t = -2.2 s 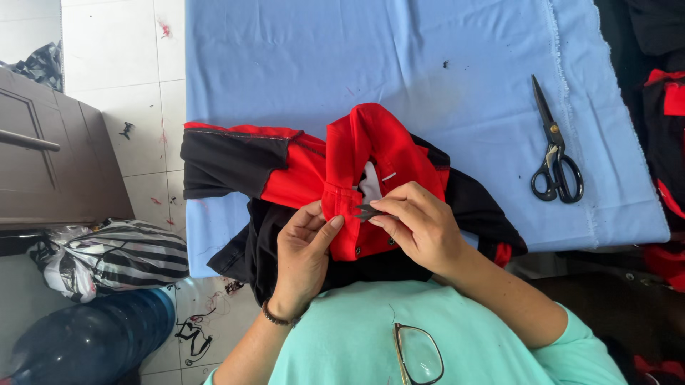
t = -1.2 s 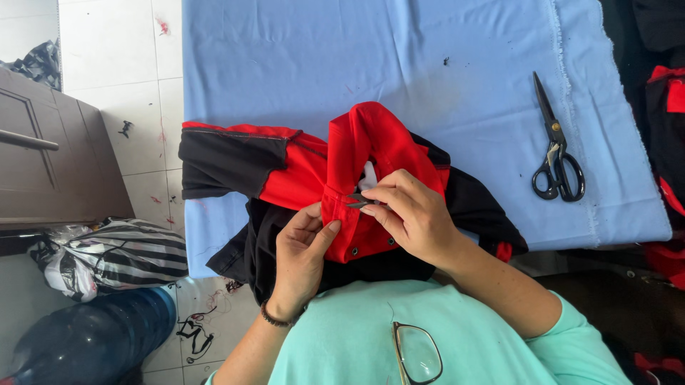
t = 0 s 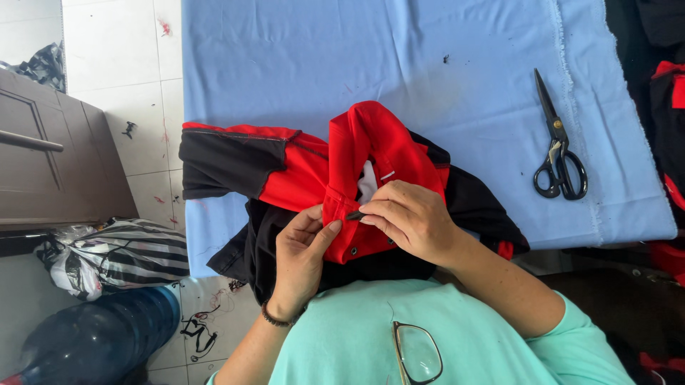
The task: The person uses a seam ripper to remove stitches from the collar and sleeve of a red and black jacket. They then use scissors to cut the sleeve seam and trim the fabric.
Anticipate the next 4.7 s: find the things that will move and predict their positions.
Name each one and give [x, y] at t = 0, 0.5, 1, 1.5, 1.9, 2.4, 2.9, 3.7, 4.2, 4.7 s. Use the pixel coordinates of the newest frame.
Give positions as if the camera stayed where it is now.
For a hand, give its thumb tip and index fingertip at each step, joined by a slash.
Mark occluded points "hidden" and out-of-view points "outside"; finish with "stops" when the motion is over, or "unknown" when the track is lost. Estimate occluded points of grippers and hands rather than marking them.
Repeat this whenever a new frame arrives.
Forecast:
red and black jacket: [337, 203] [337, 203] [337, 203] [335, 204] [330, 214] [326, 219] [337, 222] [340, 216] stops
small black thread snips: [361, 214] [361, 206] [375, 198] [377, 194] [360, 195] [361, 131] [477, 111] [427, 216] [397, 229] [398, 227]
left hand: [339, 220]/[338, 206] [342, 220]/[341, 207] [342, 222]/[342, 209] [340, 221]/[329, 199] [312, 212]/[296, 207] [346, 227]/[308, 177] [370, 252]/[366, 232] [363, 229]/[372, 229] [369, 242]/[378, 224] [374, 239]/[375, 211]
right hand: [364, 213]/[363, 211] [364, 209]/[361, 200] [340, 230]/[349, 178] [346, 213]/[347, 173] [336, 167]/[309, 157] [337, 129]/[326, 129] [420, 122]/[431, 124] [404, 230]/[404, 189] [395, 235]/[388, 220] [396, 233]/[392, 219]

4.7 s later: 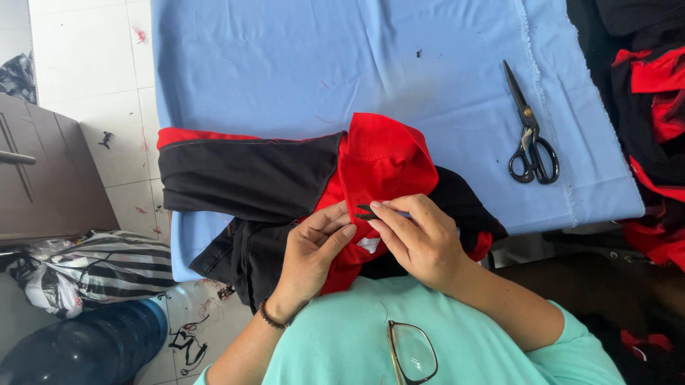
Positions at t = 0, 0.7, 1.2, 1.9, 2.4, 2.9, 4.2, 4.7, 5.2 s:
red and black jacket: [324, 209] [323, 211] [321, 209] [321, 208] [334, 203] [331, 194] stops
small black thread snips: [377, 213] [369, 242] [399, 239] [533, 201] [492, 188] [429, 158] [399, 169] [390, 165] [393, 167]
left hand: [354, 227]/[355, 200] [340, 216]/[350, 192] [335, 195]/[332, 183] [331, 201]/[334, 188] [355, 164]/[360, 162] [354, 175]/[369, 173] [352, 169]/[365, 168] [352, 172]/[367, 170] [351, 169]/[365, 165]
right hand: [375, 219]/[371, 205] [354, 228]/[348, 214] [366, 229]/[364, 231] [489, 198]/[499, 207] [488, 192]/[491, 163] [397, 153]/[397, 159] [395, 173]/[397, 158] stops

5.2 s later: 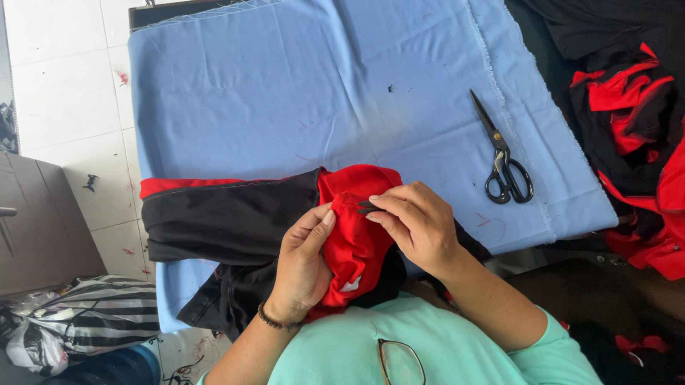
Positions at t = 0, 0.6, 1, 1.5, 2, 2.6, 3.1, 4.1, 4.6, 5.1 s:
small black thread snips: [370, 207] [366, 210] [397, 190] [365, 225] [357, 225] [397, 222] [381, 208] [410, 215] [413, 189] [365, 213]
left hand: [331, 211]/[344, 206] [335, 218]/[345, 209] [333, 226]/[341, 217] [330, 225]/[338, 222] [333, 228]/[344, 223] [334, 229]/[342, 225] [333, 226]/[338, 214] [336, 231]/[338, 220] [330, 232]/[334, 219] [326, 225]/[330, 211]
right hand: [372, 211]/[372, 201] [371, 212]/[371, 206] [372, 188]/[370, 193] [368, 229]/[364, 213] [361, 231]/[359, 218] [363, 220]/[366, 222] [379, 213]/[378, 189] [371, 214]/[373, 218] [376, 186]/[370, 196] [361, 216]/[358, 202]

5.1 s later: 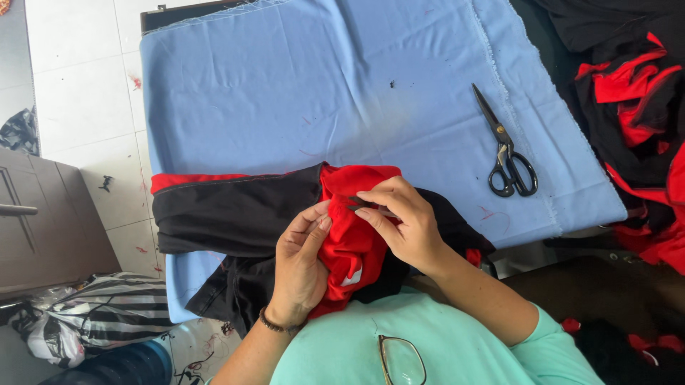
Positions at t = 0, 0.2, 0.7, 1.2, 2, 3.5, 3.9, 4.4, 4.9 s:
red and black jacket: [315, 233] [315, 232] [300, 239] [310, 236] [312, 236] [300, 239] [290, 241] [273, 246] [290, 243]
small black thread snips: [365, 204] [360, 204] [377, 216] [377, 241] [379, 236] [381, 231] [292, 186] [303, 173] [376, 216]
left hand: [327, 217]/[331, 203] [327, 219]/[331, 205] [336, 223]/[332, 219] [265, 188]/[260, 171] [202, 179]/[200, 184] [262, 184]/[262, 191] [258, 184]/[258, 183] [107, 192]/[121, 200] [224, 274]/[218, 268]
right hand: [361, 207]/[357, 193] [358, 207]/[354, 195] [344, 223]/[345, 214] [363, 246]/[359, 242] [363, 245]/[363, 240] [365, 248]/[350, 222] [290, 193]/[287, 183] [292, 187]/[290, 171] [350, 228]/[354, 201]

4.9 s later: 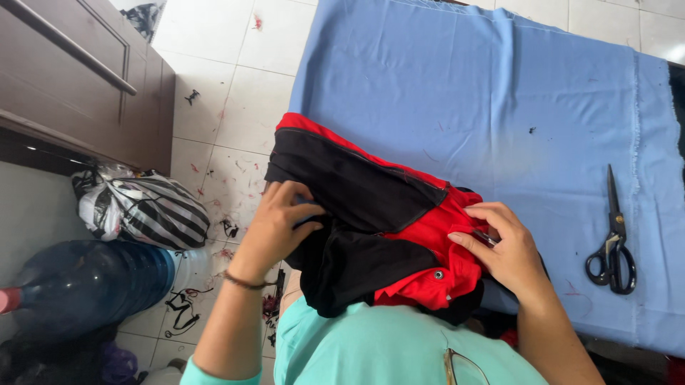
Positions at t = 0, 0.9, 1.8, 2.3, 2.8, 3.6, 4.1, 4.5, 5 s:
red and black jacket: [385, 225] [488, 169] [487, 174] [490, 168] [484, 165] [480, 168] [480, 168] [480, 168] [493, 172]
small black thread snips: [485, 238] hidden [477, 231] [347, 107] [362, 135] [350, 140] [316, 140] [330, 182] [372, 236]
left hand: [318, 223]/[317, 215] [219, 198]/[219, 192] [322, 93]/[321, 93] [328, 104]/[326, 107] [305, 133]/[299, 132] [243, 164]/[247, 168] [274, 167]/[277, 173] [90, 196]/[80, 190] [260, 140]/[254, 141]

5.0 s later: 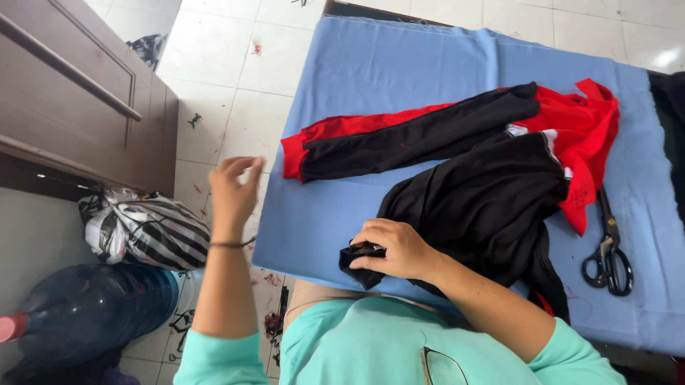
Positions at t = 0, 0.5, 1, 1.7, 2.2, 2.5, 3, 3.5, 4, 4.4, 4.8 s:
red and black jacket: [482, 182] [489, 186] [497, 189] [500, 181] [482, 148] [470, 145] [463, 143] [459, 143] [463, 145] [465, 149] [488, 158]
small black thread snips: [369, 248] [399, 263] [403, 265] [582, 306] [621, 173] [609, 215] [531, 209] [538, 215] [502, 241] [561, 298] [583, 316]
left hand: [259, 161]/[254, 161] [369, 212]/[372, 210] [374, 228]/[380, 214] [443, 231]/[452, 235] [361, 124]/[349, 97] [430, 203]/[440, 200] [461, 188]/[459, 186] [405, 187]/[408, 191] [452, 210]/[453, 212] [478, 229]/[478, 217] [516, 266]/[510, 266]
right hand: [351, 264]/[355, 247] [380, 251]/[380, 249] [384, 251]/[381, 251] [559, 295]/[567, 298] [597, 166]/[579, 158] [579, 195]/[584, 189] [518, 197]/[532, 181] [520, 202]/[532, 192] [486, 231]/[493, 234] [535, 287]/[538, 289] [543, 292]/[561, 288]

